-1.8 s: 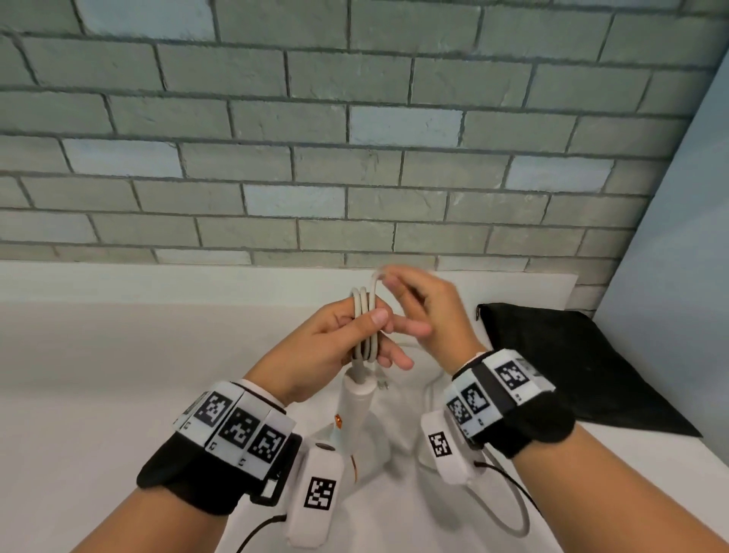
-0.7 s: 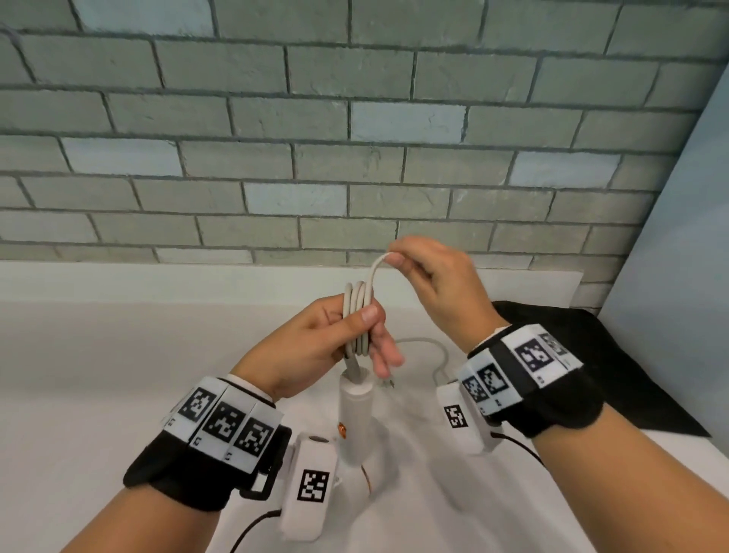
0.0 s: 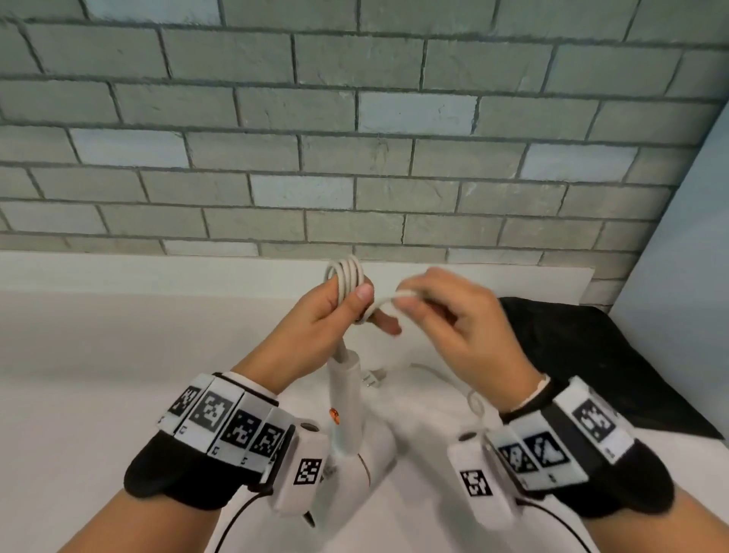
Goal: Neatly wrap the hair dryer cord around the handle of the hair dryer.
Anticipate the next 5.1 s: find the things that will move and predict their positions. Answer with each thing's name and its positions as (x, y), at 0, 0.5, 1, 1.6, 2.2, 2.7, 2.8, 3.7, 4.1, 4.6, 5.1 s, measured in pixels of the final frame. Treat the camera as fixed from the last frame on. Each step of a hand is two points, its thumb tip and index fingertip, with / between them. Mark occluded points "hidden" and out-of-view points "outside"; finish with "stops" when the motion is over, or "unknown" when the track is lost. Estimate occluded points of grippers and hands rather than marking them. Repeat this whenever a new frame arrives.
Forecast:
white hair dryer with cord: (349, 439) (360, 440) (362, 437) (371, 428) (378, 419) (386, 416) (388, 419) (389, 411) (388, 409) (391, 413) (389, 398)
left hand: (369, 281)/(395, 310) (390, 296)/(371, 338) (381, 282)/(375, 317) (384, 277)/(393, 302) (392, 272)/(391, 293) (383, 271)/(383, 294) (390, 273)/(392, 294) (373, 266)/(368, 283) (398, 267)/(391, 283) (400, 271)/(393, 286) (384, 261)/(378, 279)
right hand: (397, 298)/(390, 302) (386, 278)/(365, 295) (411, 295)/(399, 287) (405, 293)/(385, 289) (459, 317)/(456, 321) (577, 312)/(584, 333) (567, 320)/(588, 341) (524, 309)/(526, 314) (563, 326)/(562, 326) (400, 319)/(403, 331) (496, 361)/(487, 368)

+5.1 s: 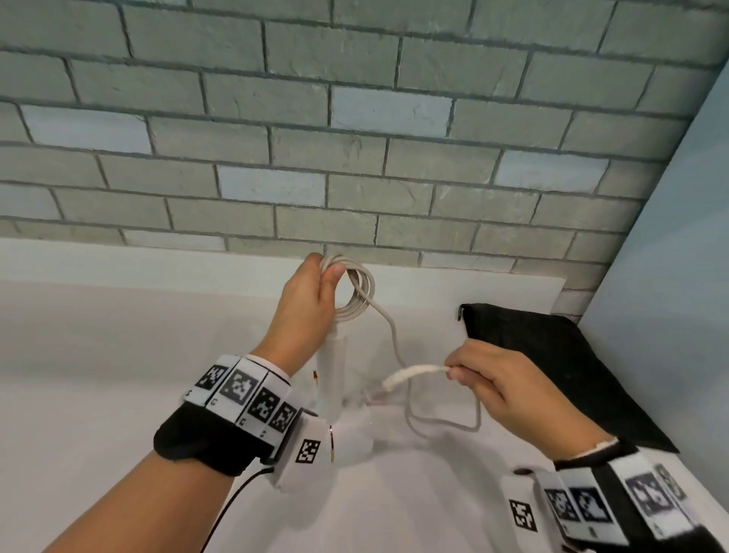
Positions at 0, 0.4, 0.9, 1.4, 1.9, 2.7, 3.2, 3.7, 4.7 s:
white hair dryer with cord: (334, 405) (346, 406) (351, 415) (355, 415) (361, 422) (363, 410) (365, 402) (367, 402) (386, 406)
left hand: (338, 259)/(332, 278) (352, 267)/(354, 288) (355, 274)/(353, 303) (352, 272)/(359, 290) (365, 280)/(365, 294) (354, 258)/(352, 276) (352, 254)/(353, 267) (354, 254)/(359, 274) (386, 265)/(390, 298)
right hand: (446, 369)/(440, 375) (388, 328)/(380, 313) (401, 312)/(389, 313) (381, 299)/(377, 281) (371, 328)/(374, 304) (486, 343)/(482, 346) (549, 331)/(543, 328) (458, 399)/(437, 353) (397, 348)/(404, 370)

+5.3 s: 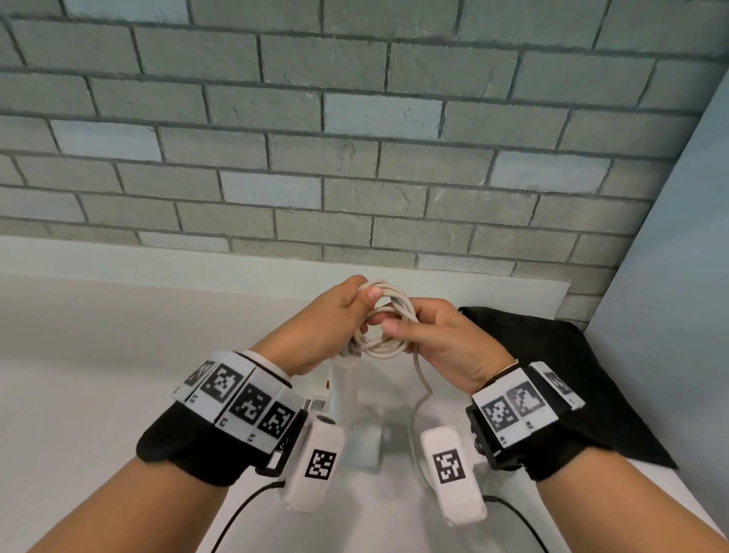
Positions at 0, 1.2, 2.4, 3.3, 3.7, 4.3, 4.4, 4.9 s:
white hair dryer with cord: (347, 413) (353, 420) (339, 417) (334, 421) (330, 428) (336, 429) (338, 430) (342, 429)
left hand: (382, 283)/(383, 304) (405, 300)/(392, 305) (362, 274)/(357, 292) (358, 278)/(355, 297) (358, 284)/(357, 308) (353, 283)/(355, 303) (357, 282)/(360, 302) (370, 281)/(368, 296)
right hand: (382, 314)/(369, 325) (399, 319)/(415, 323) (475, 272)/(479, 276) (497, 240)/(480, 202) (416, 280)/(398, 280) (385, 328)/(371, 310) (384, 319)/(374, 301) (366, 315)/(376, 281)

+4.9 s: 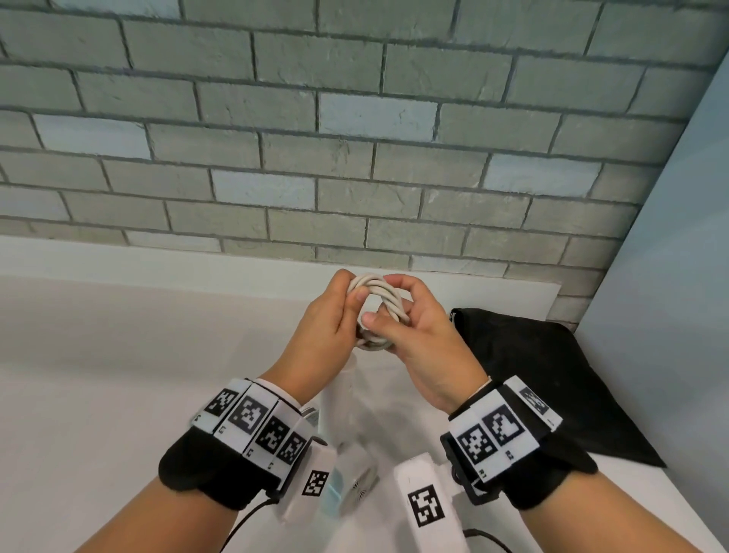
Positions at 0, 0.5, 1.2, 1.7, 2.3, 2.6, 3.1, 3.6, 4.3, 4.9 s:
white hair dryer with cord: (339, 433) (340, 430) (340, 426) (342, 415) (341, 413) (341, 406) (342, 415) stops
left hand: (367, 284)/(365, 298) (365, 279)/(355, 292) (348, 268)/(348, 284) (352, 261)/(353, 278) (348, 263)/(354, 282) (344, 261)/(352, 282) (349, 268)/(357, 291) (346, 267)/(357, 288) (363, 276)/(366, 296) (358, 274)/(360, 297)
right hand: (363, 317)/(373, 283) (400, 324)/(397, 327) (445, 299)/(437, 318) (473, 295)/(452, 317) (483, 288)/(488, 321) (486, 300)/(472, 320) (411, 339)/(395, 342) (358, 335)/(343, 311) (373, 317)/(374, 289) (382, 314)/(385, 289)

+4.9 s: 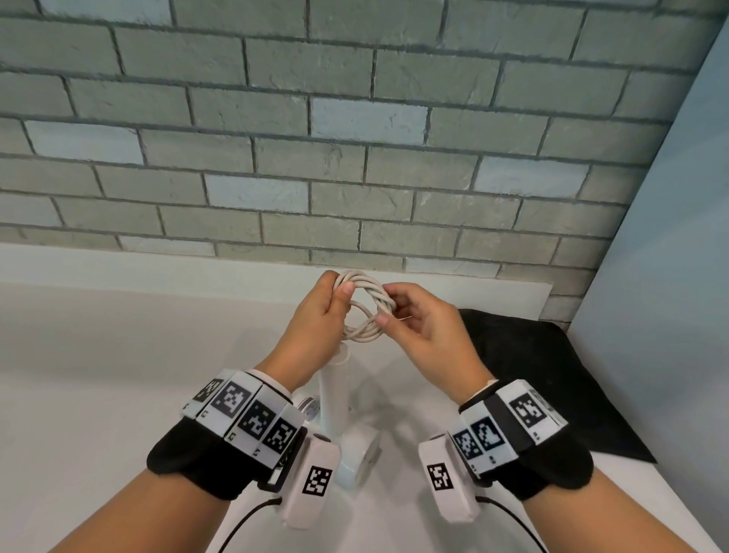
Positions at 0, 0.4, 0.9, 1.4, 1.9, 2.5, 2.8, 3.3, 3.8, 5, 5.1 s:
white hair dryer with cord: (338, 420) (338, 422) (339, 420) (345, 422) (346, 426) (351, 416) (354, 422) (352, 425) (344, 427) (351, 434) (349, 432)
left hand: (350, 276)/(351, 298) (350, 277)/(359, 297) (348, 275)/(357, 288) (369, 280)/(368, 299) (360, 276)/(355, 299) (349, 267)/(351, 291) (367, 273)/(372, 301) (378, 289)/(377, 317) (354, 280)/(359, 309) (375, 283)/(373, 302) (371, 283)/(371, 303)
right hand: (374, 315)/(376, 291) (393, 312)/(383, 299) (395, 285)/(370, 285) (367, 309)/(365, 284) (386, 361)/(374, 333) (419, 356)/(392, 356) (385, 363)/(373, 369) (400, 289)/(386, 319) (424, 353)/(411, 343) (398, 317)/(398, 316) (405, 313)/(400, 313)

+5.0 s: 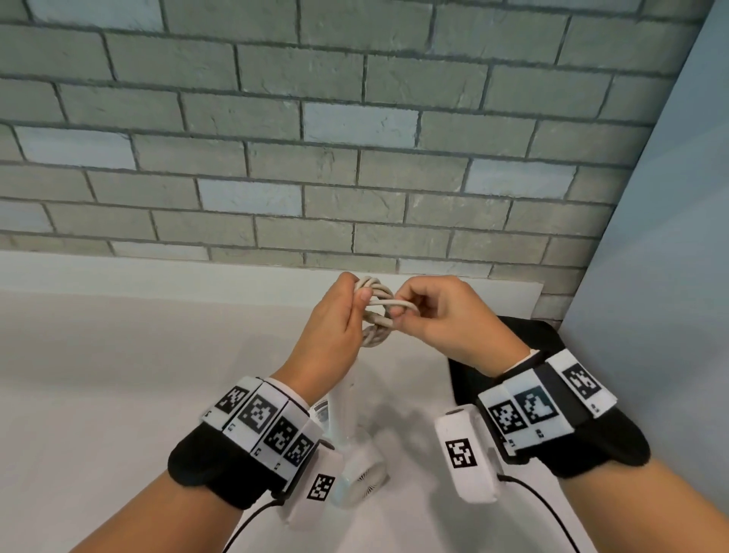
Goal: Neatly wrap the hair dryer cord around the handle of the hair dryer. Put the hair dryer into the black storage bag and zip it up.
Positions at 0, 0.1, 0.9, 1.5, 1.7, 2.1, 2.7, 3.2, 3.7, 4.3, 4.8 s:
white hair dryer with cord: (346, 433) (344, 431) (344, 431) (346, 440) (348, 438) (351, 434) (350, 423) (336, 441) (402, 415) (450, 461) (463, 479)
left hand: (368, 284)/(366, 303) (364, 284)/(364, 304) (359, 283)/(354, 307) (377, 299)/(374, 318) (378, 290)/(387, 310) (370, 284)/(381, 295) (330, 270)/(337, 292) (346, 282)/(349, 308) (322, 358)/(331, 348) (357, 443)/(349, 426) (451, 409)/(460, 385)
right hand: (390, 317)/(391, 316) (398, 313)/(393, 313) (406, 292)/(393, 297) (432, 283)/(424, 292) (410, 278)/(397, 280) (373, 303)/(355, 298) (384, 367)/(381, 360) (322, 442)/(325, 375) (393, 433)/(379, 395) (421, 490)/(405, 463) (541, 436)/(529, 411)

